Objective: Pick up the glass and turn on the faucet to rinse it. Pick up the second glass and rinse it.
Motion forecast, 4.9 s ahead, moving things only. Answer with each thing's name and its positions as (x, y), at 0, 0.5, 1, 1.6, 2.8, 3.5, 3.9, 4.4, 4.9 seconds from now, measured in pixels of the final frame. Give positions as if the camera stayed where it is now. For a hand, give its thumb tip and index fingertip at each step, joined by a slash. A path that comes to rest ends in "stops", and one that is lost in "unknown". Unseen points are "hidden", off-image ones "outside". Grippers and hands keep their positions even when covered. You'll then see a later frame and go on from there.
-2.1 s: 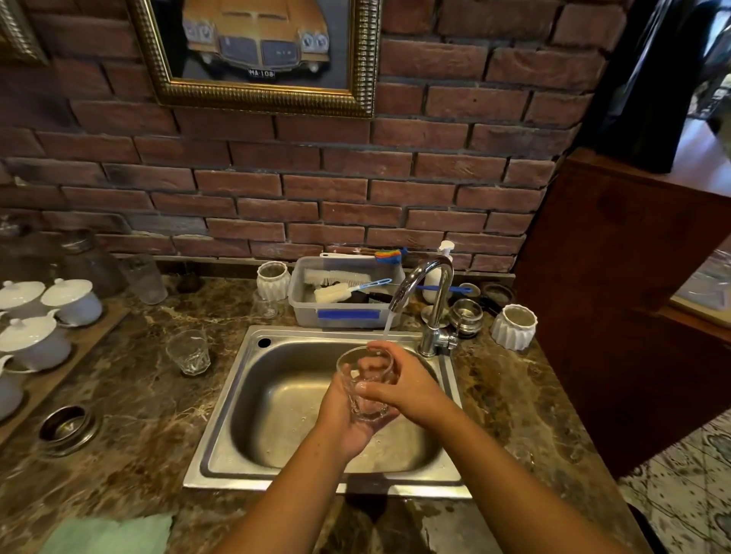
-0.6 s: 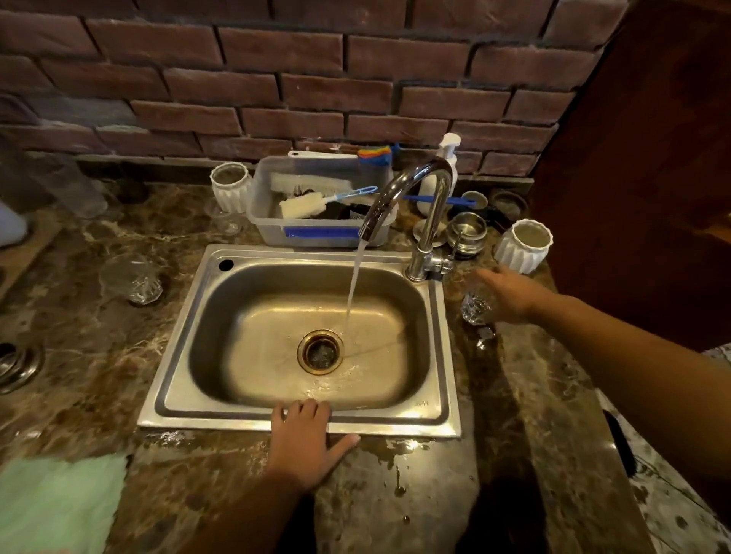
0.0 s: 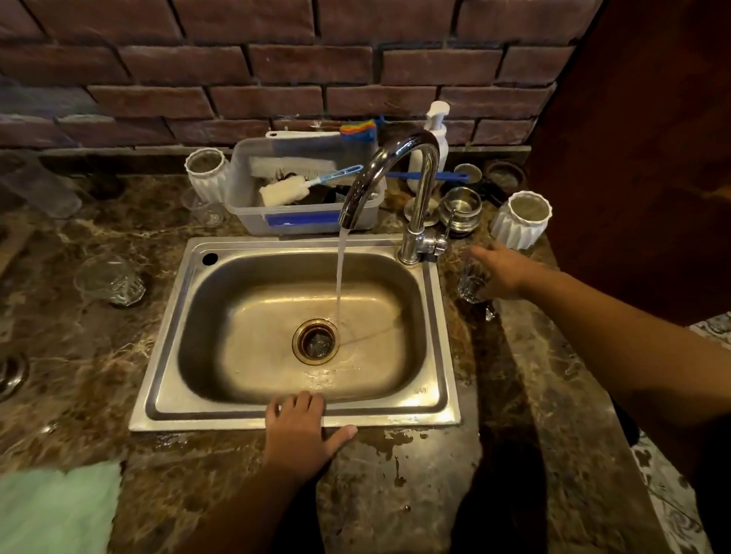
clear faceted drinking glass: (111, 282) (111, 282) (111, 282) (111, 282) (123, 293) (275, 332) (321, 317) (338, 302) (341, 293)
left hand: (353, 424)/(324, 412) (358, 422)/(326, 398) (298, 426)/(280, 407) (204, 428)/(198, 383) (205, 425)/(199, 387) (234, 338)/(243, 346) (290, 303)/(326, 316) (321, 288)/(350, 294) (326, 276)/(354, 287)
right hand: (477, 303)/(465, 254) (471, 301)/(472, 245) (373, 373)/(375, 325) (186, 364)/(185, 320) (112, 312)/(102, 265) (261, 360)/(255, 293) (310, 342)/(310, 268) (325, 324)/(333, 259) (327, 301)/(330, 260)

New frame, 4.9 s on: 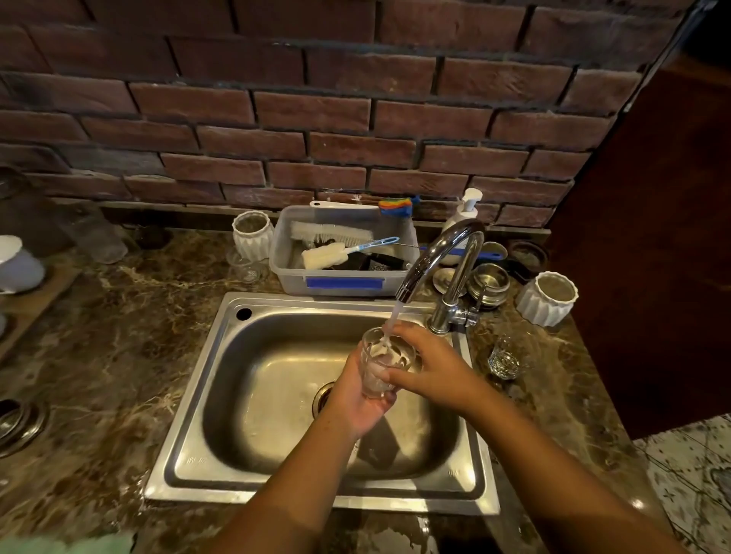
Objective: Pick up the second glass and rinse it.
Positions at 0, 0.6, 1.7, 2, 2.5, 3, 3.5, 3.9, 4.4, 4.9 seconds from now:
clear faceted drinking glass: (383, 361) (377, 342) (378, 332) (379, 333) (382, 339) (375, 336) (378, 328) (378, 328) (381, 328) (374, 326)
left hand: (368, 342)/(394, 355) (364, 318)/(376, 326) (359, 319)/(371, 323) (363, 319)/(378, 327) (361, 309)/(370, 318) (366, 324)/(378, 331) (360, 315)/(376, 324) (359, 319)/(373, 324) (365, 317)/(378, 328) (347, 322)/(362, 327)
right hand: (378, 372)/(378, 329) (375, 361)/(365, 340) (369, 337)/(358, 343) (364, 353)/(352, 352) (374, 330)/(360, 331) (363, 362)/(350, 350) (363, 342)/(350, 345) (359, 343)/(352, 352) (371, 327)/(363, 338) (350, 332)/(346, 347)

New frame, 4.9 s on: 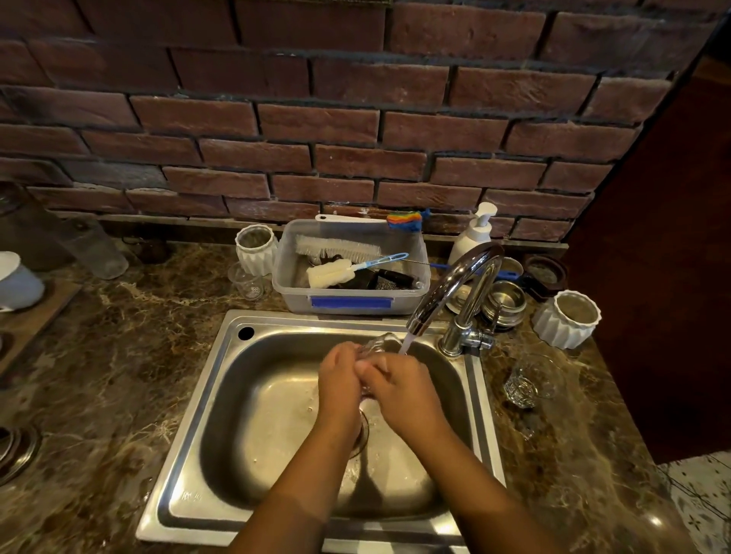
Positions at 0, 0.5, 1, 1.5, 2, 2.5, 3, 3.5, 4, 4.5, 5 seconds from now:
clear faceted drinking glass: (383, 354) (390, 354) (383, 354) (393, 360) (384, 362) (389, 366) (385, 365) (393, 364) (381, 371) (390, 372) (381, 361)
left hand: (354, 349)/(370, 355) (372, 341)/(386, 353) (357, 345)/(373, 350) (376, 339)/(389, 347) (361, 354)/(377, 359) (367, 346)/(384, 349) (367, 359)/(386, 364) (368, 344)/(384, 347) (370, 358)/(390, 367) (374, 343)/(382, 347) (371, 349)/(393, 359)
right hand: (357, 363)/(352, 379) (375, 356)/(367, 368) (367, 370)/(355, 375) (393, 351)/(379, 363) (365, 387)/(355, 389) (388, 360)/(369, 363) (367, 388)/(363, 393) (381, 367)/(363, 366) (366, 401)/(361, 396) (394, 362)/(377, 361) (372, 386)/(367, 388)

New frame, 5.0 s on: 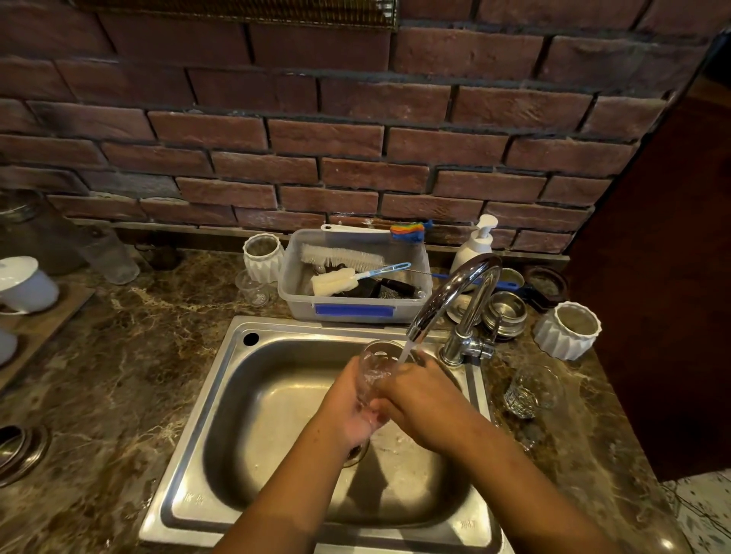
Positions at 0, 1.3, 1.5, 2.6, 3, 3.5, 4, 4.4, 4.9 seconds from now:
clear faceted drinking glass: (382, 368) (378, 366) (380, 385) (372, 371) (383, 382) (382, 380) (390, 384) (386, 377) (385, 378)
left hand: (372, 356)/(394, 366) (368, 346)/(399, 362) (368, 359)/(400, 374) (369, 354)/(401, 363) (364, 361)/(405, 380) (370, 356)/(401, 372) (368, 363)/(411, 388) (374, 356)/(402, 374) (363, 359)/(406, 376)
right hand: (373, 392)/(368, 394) (366, 358)/(375, 335) (366, 361)/(368, 355) (361, 373)/(377, 335) (394, 333)/(393, 352) (382, 355)/(380, 349) (396, 333)/(397, 357) (376, 360)/(391, 343) (393, 338)/(387, 348)

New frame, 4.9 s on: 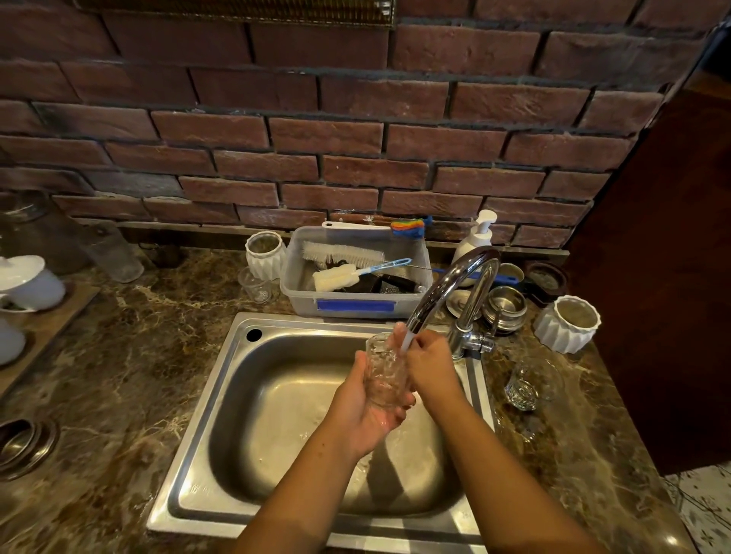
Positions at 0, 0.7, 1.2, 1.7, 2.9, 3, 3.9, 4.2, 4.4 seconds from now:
left hand: (364, 352)/(407, 368) (390, 344)/(412, 365) (378, 342)/(413, 362) (371, 354)/(403, 369) (387, 344)/(415, 354) (381, 349)/(411, 358) (377, 347)/(410, 363) (374, 346)/(410, 355) (370, 352)/(401, 357)
right hand: (393, 331)/(388, 340) (412, 329)/(402, 339) (391, 337)/(393, 342) (382, 356)/(394, 350) (401, 333)/(392, 329) (380, 360)/(392, 331) (375, 348)/(387, 351) (403, 331)/(394, 331) (370, 366)/(385, 334)

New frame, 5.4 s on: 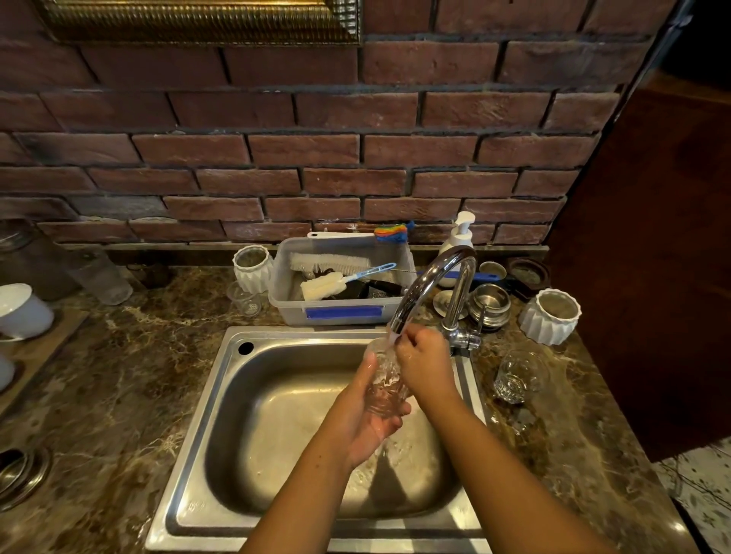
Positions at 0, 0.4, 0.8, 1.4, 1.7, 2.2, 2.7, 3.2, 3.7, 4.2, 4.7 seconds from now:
clear faceted drinking glass: (386, 377) (381, 369) (386, 361) (390, 365) (391, 364) (381, 366) (384, 368) (387, 368) (384, 370) (384, 407) (383, 444)
left hand: (375, 355)/(406, 370) (361, 344)/(384, 347) (360, 353)/(378, 345) (356, 345)/(377, 338) (363, 344)/(381, 337) (356, 345)/(376, 342) (359, 343)/(373, 337) (364, 345)/(380, 341) (361, 346)/(379, 343) (362, 354)/(385, 354) (357, 396)/(389, 413)
right hand: (393, 327)/(389, 346) (385, 345)/(379, 348) (361, 374)/(392, 332) (371, 386)/(391, 338) (372, 391)/(389, 339) (366, 397)/(380, 342) (367, 397)/(381, 344) (369, 400)/(383, 342) (370, 400)/(382, 343) (377, 388)/(378, 369) (382, 413)/(367, 422)

